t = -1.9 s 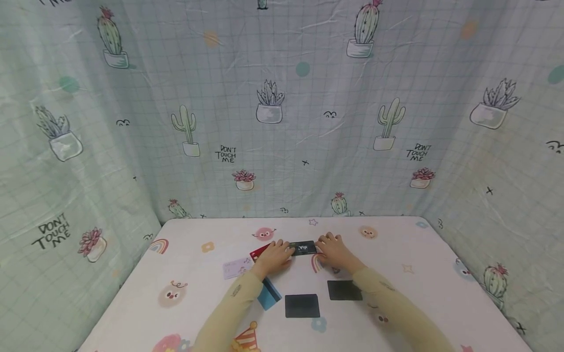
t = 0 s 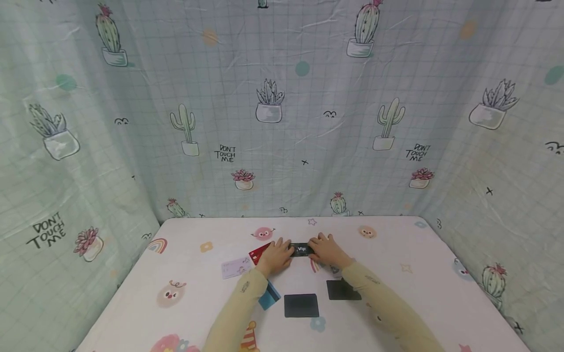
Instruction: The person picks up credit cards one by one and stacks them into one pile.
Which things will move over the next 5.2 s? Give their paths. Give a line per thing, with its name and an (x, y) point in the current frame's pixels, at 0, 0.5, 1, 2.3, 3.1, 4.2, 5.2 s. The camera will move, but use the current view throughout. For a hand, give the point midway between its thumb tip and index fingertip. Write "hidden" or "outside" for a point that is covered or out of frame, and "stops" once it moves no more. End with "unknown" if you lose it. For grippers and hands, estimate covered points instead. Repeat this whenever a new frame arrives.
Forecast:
black VIP card: (300, 249) (300, 251) (299, 252) (300, 254) (300, 254) (301, 257) (299, 263)
right hand: (307, 251) (305, 254) (305, 255) (304, 255) (305, 255) (306, 259) (304, 265)

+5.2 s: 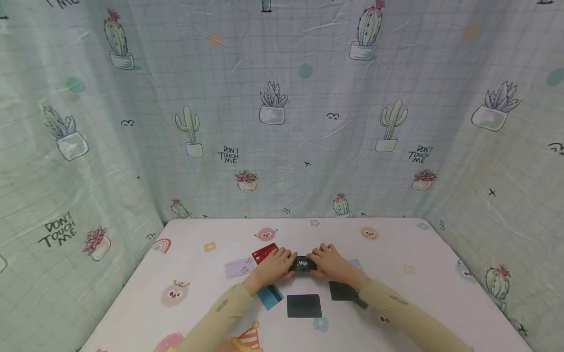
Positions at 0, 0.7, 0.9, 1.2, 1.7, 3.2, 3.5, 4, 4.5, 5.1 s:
black VIP card: (302, 264) (304, 270) (305, 271) (305, 273) (305, 276) (304, 289) (305, 292) (305, 298) (305, 304) (305, 306)
left hand: (294, 265) (296, 272) (296, 272) (297, 274) (297, 278) (296, 290) (296, 294) (296, 300) (295, 305) (296, 308)
right hand: (307, 266) (309, 272) (310, 273) (310, 275) (310, 279) (310, 292) (310, 295) (310, 299) (309, 305) (309, 307)

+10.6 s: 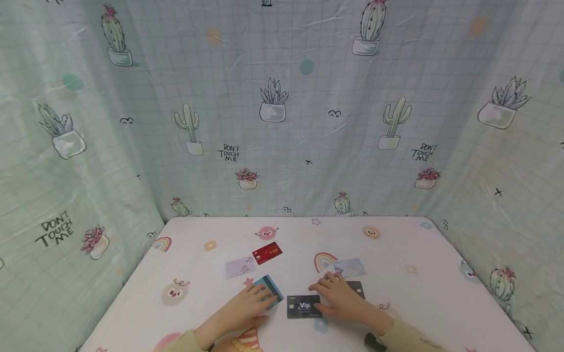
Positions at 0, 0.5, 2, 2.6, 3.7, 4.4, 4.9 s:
left hand: (272, 311) (264, 307) (259, 293) (261, 291) (262, 291) (263, 292) (261, 296)
right hand: (310, 299) (303, 296) (281, 303) (272, 304) (268, 304) stops

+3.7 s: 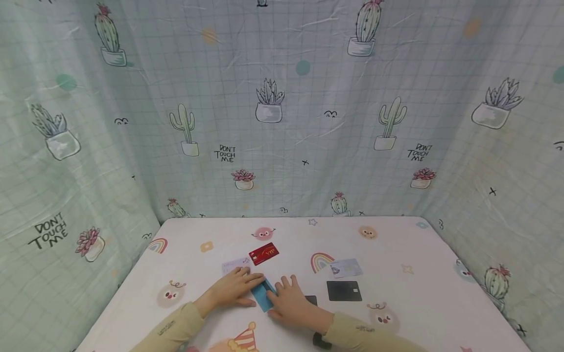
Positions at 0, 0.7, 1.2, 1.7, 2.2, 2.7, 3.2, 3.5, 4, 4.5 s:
left hand: (259, 292) (260, 293) (257, 297) (253, 301) stops

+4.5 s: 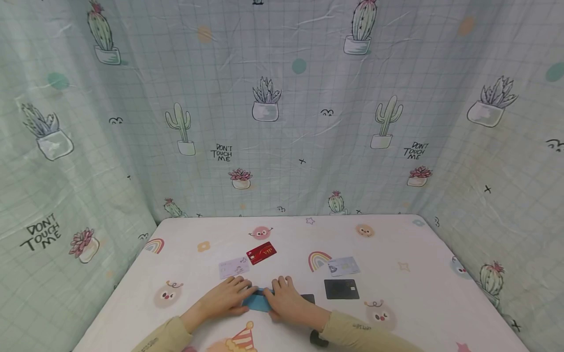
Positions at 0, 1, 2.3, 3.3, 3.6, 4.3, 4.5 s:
blue card with magnetic stripe: (258, 299) (260, 300) (269, 304) (280, 306) (284, 304) (290, 303) (292, 302)
left hand: (252, 300) (253, 303) (259, 309) (268, 312) (272, 311) (277, 308) (280, 308)
right hand: (265, 304) (267, 304) (276, 307) (286, 308) (290, 307) (297, 305) (299, 305)

